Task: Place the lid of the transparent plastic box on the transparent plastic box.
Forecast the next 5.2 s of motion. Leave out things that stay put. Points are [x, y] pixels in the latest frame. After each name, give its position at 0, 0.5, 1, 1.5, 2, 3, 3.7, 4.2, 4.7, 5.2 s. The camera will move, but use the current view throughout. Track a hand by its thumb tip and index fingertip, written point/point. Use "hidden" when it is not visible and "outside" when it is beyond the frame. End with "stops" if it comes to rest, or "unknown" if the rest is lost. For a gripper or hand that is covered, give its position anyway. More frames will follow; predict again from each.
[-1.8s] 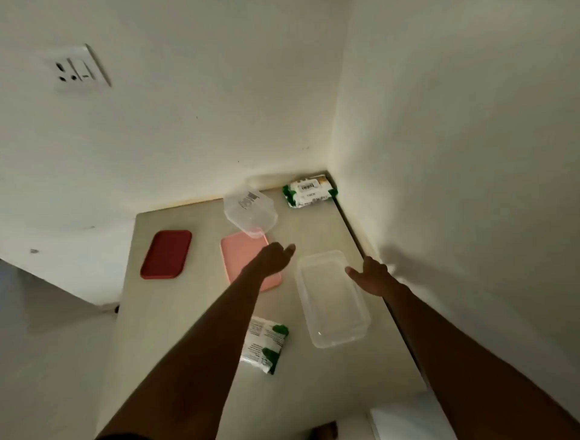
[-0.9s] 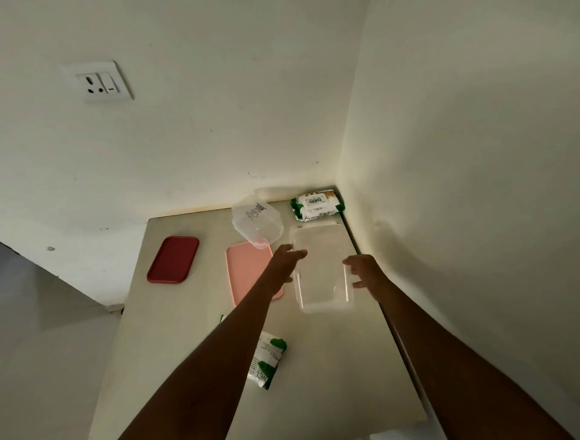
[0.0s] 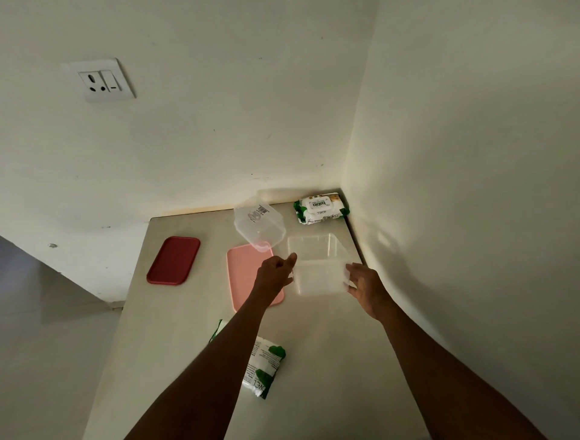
large transparent plastic box: [318, 265] [316, 272] [316, 272] [287, 271] [244, 272] stops
small transparent plastic box: [259, 224] [259, 224] [259, 224] [256, 222] [236, 214] [236, 214] [236, 214] [238, 210] [242, 203] [264, 195]
pink lid: [254, 277] [254, 277] [254, 277] [236, 274] [193, 271] stops
left hand: [294, 254]/[291, 271] [294, 292]/[290, 295] [293, 293]/[288, 297] [259, 297]/[255, 295] [213, 298]/[211, 299] [195, 290]/[197, 296] [206, 227]/[204, 230] [227, 207]/[223, 212] [231, 201]/[226, 210] [249, 199]/[244, 198]
right hand: [345, 268]/[340, 265] [342, 288]/[338, 292] [344, 289]/[340, 293] [313, 289]/[311, 286] [266, 289]/[269, 288] [274, 274]/[280, 291] [258, 209]/[263, 221] [249, 211]/[253, 217] [254, 206]/[257, 211] [279, 209]/[288, 196]

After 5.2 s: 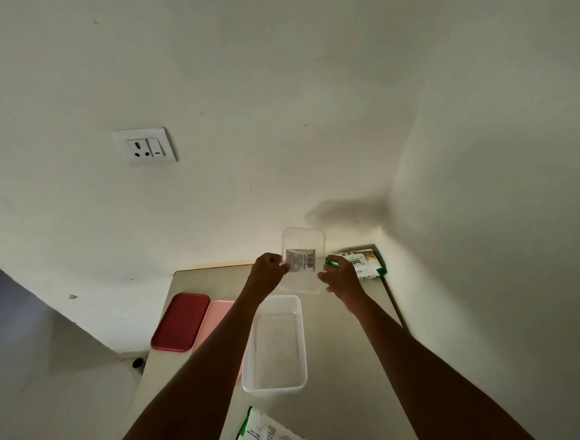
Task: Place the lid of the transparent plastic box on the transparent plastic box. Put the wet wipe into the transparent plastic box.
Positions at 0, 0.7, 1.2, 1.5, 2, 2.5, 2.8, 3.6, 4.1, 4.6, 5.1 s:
small transparent plastic box: [303, 260] [346, 299] [344, 323] stops
white and green wet wipes pack: [360, 265] [360, 265] [360, 265] [360, 265] [360, 265] [354, 265] [354, 266] [350, 261] [297, 298] [275, 333] [280, 351]
left hand: [288, 267]/[283, 265] [329, 290]/[322, 292] [323, 332]/[323, 332] [318, 333]/[318, 338] [315, 284]/[317, 288] [335, 272]/[332, 264] [342, 273]/[339, 263] [316, 262]/[322, 260] [278, 300]/[277, 303] [252, 350]/[253, 348] [222, 356]/[227, 348]
right hand: [320, 278]/[328, 262] [372, 299]/[368, 291] [371, 342]/[368, 325] [365, 342]/[366, 329] [366, 279]/[367, 294] [366, 265]/[362, 269] [362, 259]/[361, 263] [357, 265]/[361, 261] [310, 306]/[310, 304] [283, 340]/[287, 339] [268, 352]/[262, 355]

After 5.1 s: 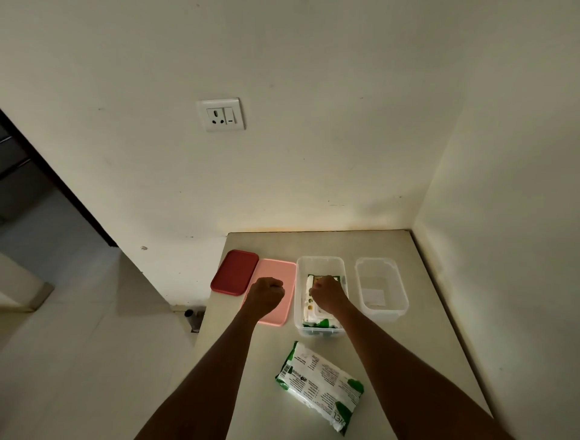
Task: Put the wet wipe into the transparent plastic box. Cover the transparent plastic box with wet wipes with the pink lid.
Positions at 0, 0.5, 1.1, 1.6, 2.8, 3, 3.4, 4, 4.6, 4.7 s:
pink lid: [271, 291] [271, 291] [271, 289] [272, 280] [322, 293] [322, 292] [317, 285] stops
left hand: [279, 292]/[282, 288] [247, 306]/[243, 302] [246, 305]/[240, 301] [249, 304]/[251, 301] [299, 318]/[295, 311] [296, 315]/[295, 314] [295, 291]/[286, 282] [292, 249]/[298, 263] stops
right hand: [318, 293]/[312, 295] [266, 310]/[278, 304] [253, 305]/[262, 304] [282, 292]/[288, 285] [348, 324]/[352, 314] [347, 322]/[349, 313] [332, 301]/[341, 290] [339, 248]/[331, 266] stops

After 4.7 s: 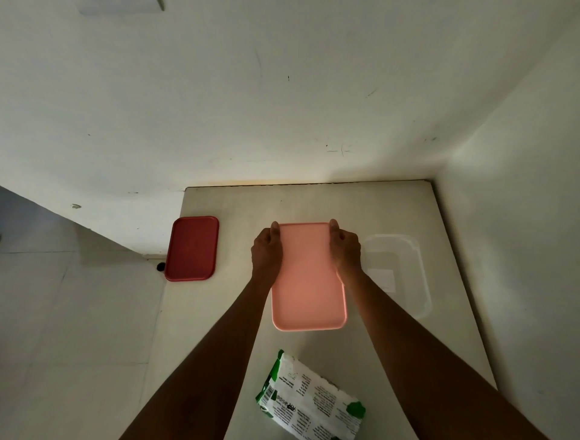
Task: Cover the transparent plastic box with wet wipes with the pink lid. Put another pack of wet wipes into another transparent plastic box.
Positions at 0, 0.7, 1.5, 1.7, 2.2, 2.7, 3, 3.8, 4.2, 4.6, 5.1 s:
large transparent plastic box: [307, 279] [307, 279] [307, 279] [307, 279] [293, 273] [279, 264] [276, 270] stops
pink lid: [307, 276] [307, 275] [307, 275] [306, 276] [292, 271] [277, 260] stops
white and green wet wipes pack: [310, 403] [310, 403] [310, 403] [310, 403] [310, 403] [310, 403] [310, 403] [313, 408] [356, 361] [403, 309] [407, 283]
left hand: [273, 222]/[278, 246] [273, 223]/[281, 242] [281, 270]/[274, 279] [280, 269]/[273, 277] [268, 264]/[259, 273] [249, 254]/[242, 262] [227, 267]/[230, 273] [278, 383]/[274, 392] [349, 347]/[341, 345] [437, 314]/[420, 315] [414, 274]/[414, 273]
right hand: [334, 221]/[331, 247] [333, 277]/[340, 281] [332, 274]/[339, 284] [332, 275]/[338, 284] [318, 271]/[325, 280] [297, 262]/[305, 272] [303, 267]/[313, 276] outside/[329, 414] [354, 384]/[375, 378] [409, 341]/[443, 332] [453, 293]/[443, 301]

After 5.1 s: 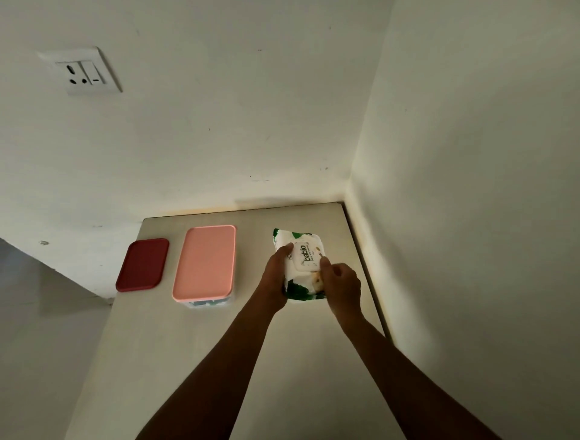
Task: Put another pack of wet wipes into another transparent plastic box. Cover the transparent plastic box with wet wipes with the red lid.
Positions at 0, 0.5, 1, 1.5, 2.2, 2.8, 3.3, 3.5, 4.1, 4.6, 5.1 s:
red lid: [142, 264] [142, 264] [142, 264] [142, 264] [142, 264] [142, 264] [142, 264] [142, 264] [140, 263] [125, 247] [246, 245]
left hand: [295, 250]/[302, 253] [295, 249]/[294, 262] [299, 271]/[288, 259] [298, 276]/[294, 272] [287, 289]/[296, 279] [254, 268]/[264, 268] [117, 277]/[127, 277] [87, 281]/[95, 286] [107, 282]/[109, 287] [88, 268]/[100, 270] [213, 258]/[220, 262]
right hand: [323, 260]/[322, 271] [319, 258]/[320, 259] [310, 265]/[317, 260] [307, 284]/[310, 273] [303, 303]/[305, 285] [267, 261]/[273, 263] [142, 281]/[142, 272] [132, 285]/[132, 280] [131, 281]/[153, 262] [131, 252]/[140, 243] [262, 258]/[259, 254]

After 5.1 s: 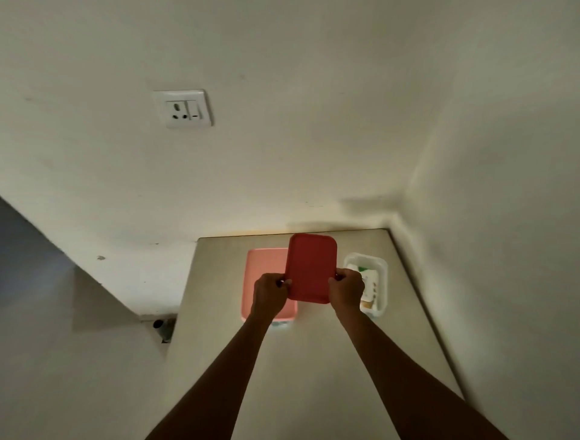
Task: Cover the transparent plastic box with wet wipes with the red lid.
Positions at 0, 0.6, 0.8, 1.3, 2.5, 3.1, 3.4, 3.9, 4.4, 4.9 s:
small transparent plastic box: [366, 284] [366, 284] [366, 284] [366, 284] [366, 284] [366, 284] [366, 284] [366, 284] [359, 283] [353, 323]
red lid: [311, 268] [364, 292] [362, 287] [359, 282] [358, 284] [357, 284] [356, 284] [358, 285] [356, 283] [351, 322]
left hand: [287, 280]/[292, 284] [344, 298]/[345, 308] [347, 292]/[343, 294] [341, 286]/[339, 285] [344, 245]/[348, 260] [345, 246]/[346, 260] [344, 247]/[345, 260] [346, 247]/[346, 257] [343, 267]/[343, 279] [331, 310]/[336, 327]
right hand: [334, 281]/[329, 277] [391, 305]/[386, 307] [390, 299]/[384, 300] [384, 293]/[381, 291] [384, 250]/[375, 266] [384, 253]/[376, 266] [379, 275]/[379, 285] [384, 278]/[380, 287] [381, 277]/[379, 286] [374, 323]/[372, 331]

